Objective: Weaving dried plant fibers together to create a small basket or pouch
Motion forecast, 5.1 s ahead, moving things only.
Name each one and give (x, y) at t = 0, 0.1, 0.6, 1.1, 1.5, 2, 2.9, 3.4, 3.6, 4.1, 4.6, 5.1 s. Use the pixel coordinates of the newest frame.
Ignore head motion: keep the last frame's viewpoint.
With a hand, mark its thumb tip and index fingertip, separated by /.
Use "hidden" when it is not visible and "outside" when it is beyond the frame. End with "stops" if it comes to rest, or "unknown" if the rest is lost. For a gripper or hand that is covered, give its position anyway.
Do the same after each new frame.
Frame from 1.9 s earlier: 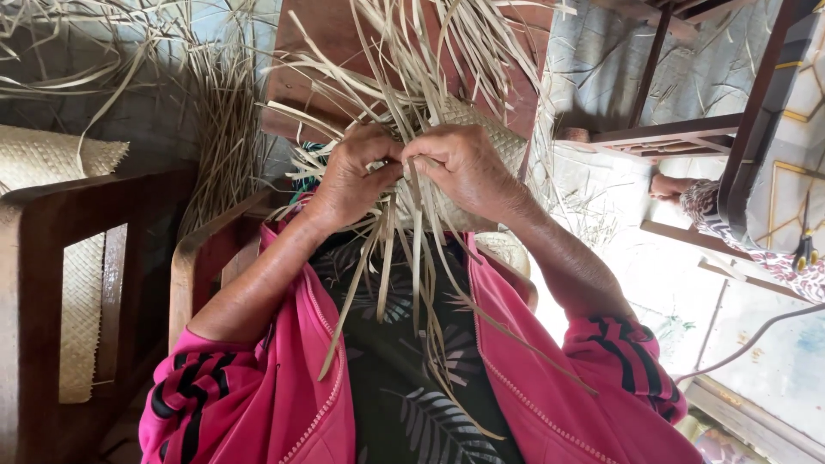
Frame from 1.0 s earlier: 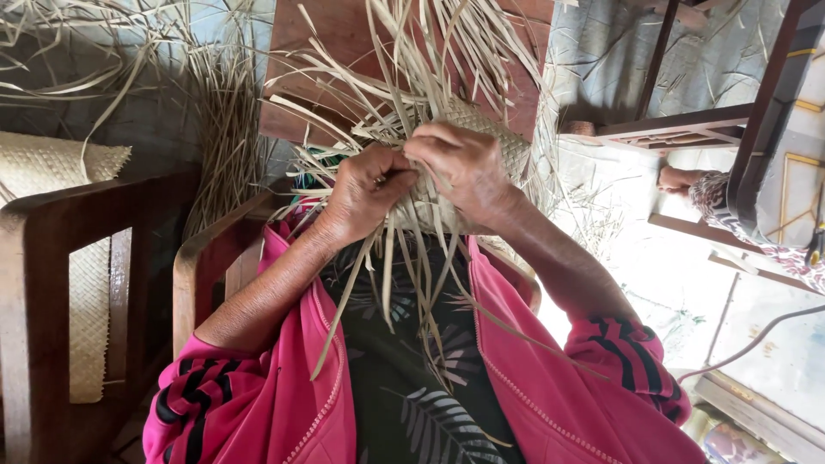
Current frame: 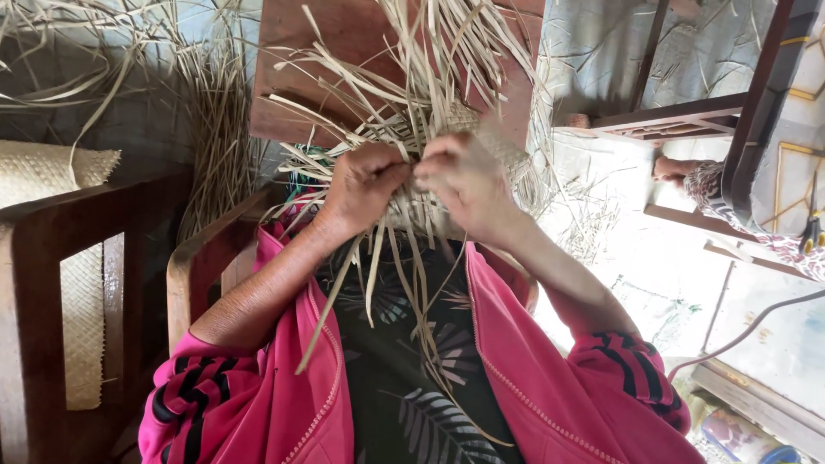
left hand: (411, 174)/(411, 177) (406, 161)/(413, 175) (422, 179)/(413, 182) (418, 174)/(411, 183) (420, 180)/(414, 185) (420, 170)/(417, 174) (420, 176)/(410, 176) (420, 173)/(414, 180) (430, 175)/(413, 188) (423, 167)/(423, 178) (439, 173)/(440, 173) (430, 173)/(435, 168)
right hand: (415, 177)/(416, 177) (420, 181)/(419, 180) (423, 145)/(415, 150) (438, 192)/(425, 157) (421, 171)/(414, 156) (428, 188)/(427, 189) (426, 147)/(420, 146) (422, 167)/(421, 157) (415, 166)/(418, 152) (434, 179)/(427, 176) (431, 150)/(423, 148) (433, 154)/(427, 157)

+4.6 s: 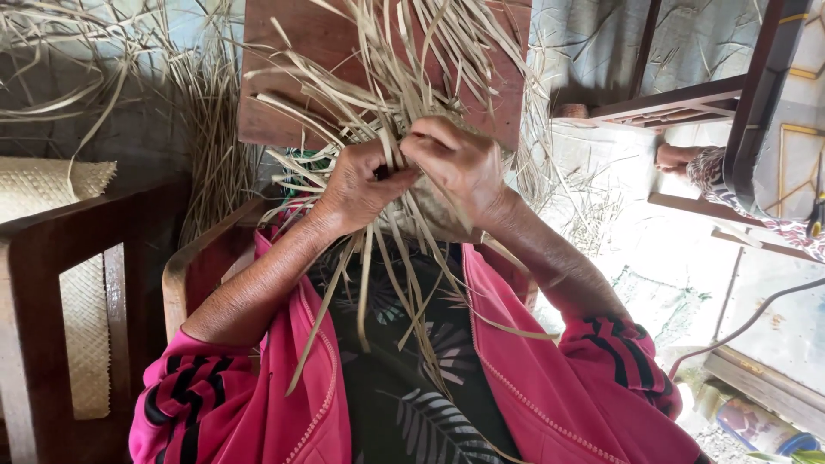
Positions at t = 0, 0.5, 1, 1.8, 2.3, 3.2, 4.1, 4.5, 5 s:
partly woven straw pouch: (441, 174) (438, 177) (434, 159) (424, 137) (410, 135) (411, 138) (415, 142) (414, 149) (419, 152)
left hand: (427, 170)/(428, 170) (418, 171)/(424, 165) (405, 167)/(409, 164) (410, 148)/(409, 163) (401, 136)/(389, 144) (369, 105)/(382, 151) (372, 170)/(374, 173) (384, 175)/(389, 170) (391, 172)/(390, 167)
right hand: (420, 147)/(412, 145) (422, 151)/(416, 154) (427, 188)/(422, 189) (412, 144)/(406, 134) (408, 126)/(388, 108) (394, 179)/(414, 180) (415, 162)/(414, 154) (405, 165)/(396, 157) (394, 159)/(378, 142)

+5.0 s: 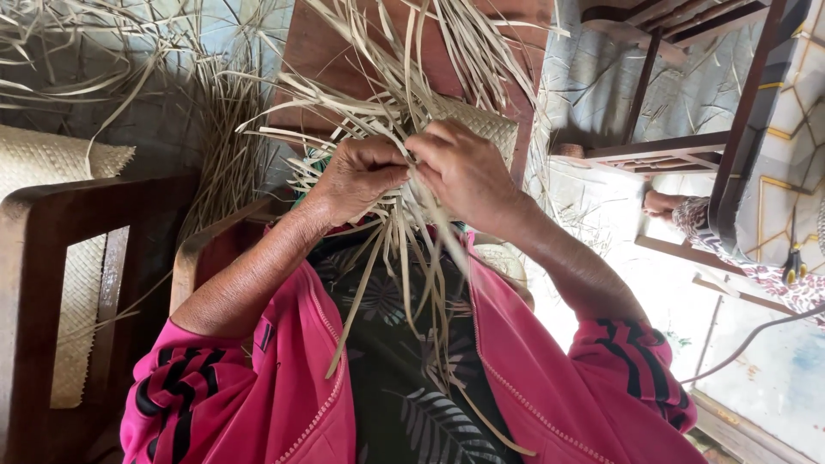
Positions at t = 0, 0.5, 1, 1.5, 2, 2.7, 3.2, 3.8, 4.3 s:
left hand: (416, 175)/(416, 170) (409, 171)/(420, 170) (404, 169)/(412, 166) (415, 167)/(404, 165) (419, 156)/(411, 177) (424, 162)/(418, 171) (416, 159)/(410, 164) (418, 164)/(403, 176) (436, 160)/(437, 159)
right hand: (418, 165)/(406, 147) (408, 167)/(402, 159) (410, 167)/(406, 171) (411, 135)/(406, 135) (421, 157)/(416, 145) (434, 168)/(429, 162) (440, 155)/(437, 156) (419, 160)/(419, 161) (440, 173)/(436, 152)

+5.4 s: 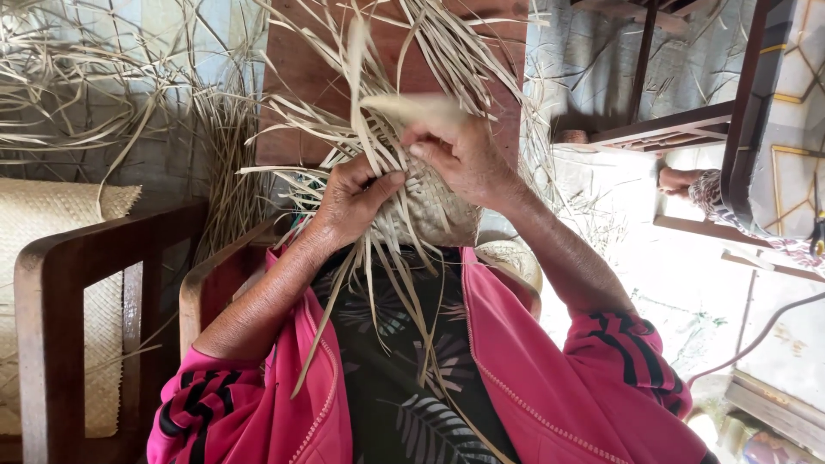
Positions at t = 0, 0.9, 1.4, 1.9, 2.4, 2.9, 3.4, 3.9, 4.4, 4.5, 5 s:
single dried fiber strip: hidden hidden hidden hidden hidden hidden (428, 231) (414, 205) (419, 232) (426, 246) (403, 224)
left hand: (405, 170)/(410, 169) (406, 177)/(408, 168) (393, 173)/(395, 181) (385, 176)/(379, 164) (387, 167)/(382, 156) (315, 237)/(311, 259) (426, 219)/(428, 213) (341, 149)/(347, 155) (236, 125)/(239, 121) (176, 119)/(188, 108) (369, 235)/(382, 229)
right hand: (401, 143)/(396, 132) (411, 162)/(414, 167) (526, 103)/(526, 112) (483, 122)/(491, 122) (495, 133)/(494, 134) (535, 205)/(540, 207) (432, 213)/(444, 226) (459, 240)/(462, 252) (499, 262)/(505, 272) (507, 267)/(520, 280) (481, 208)/(487, 215)

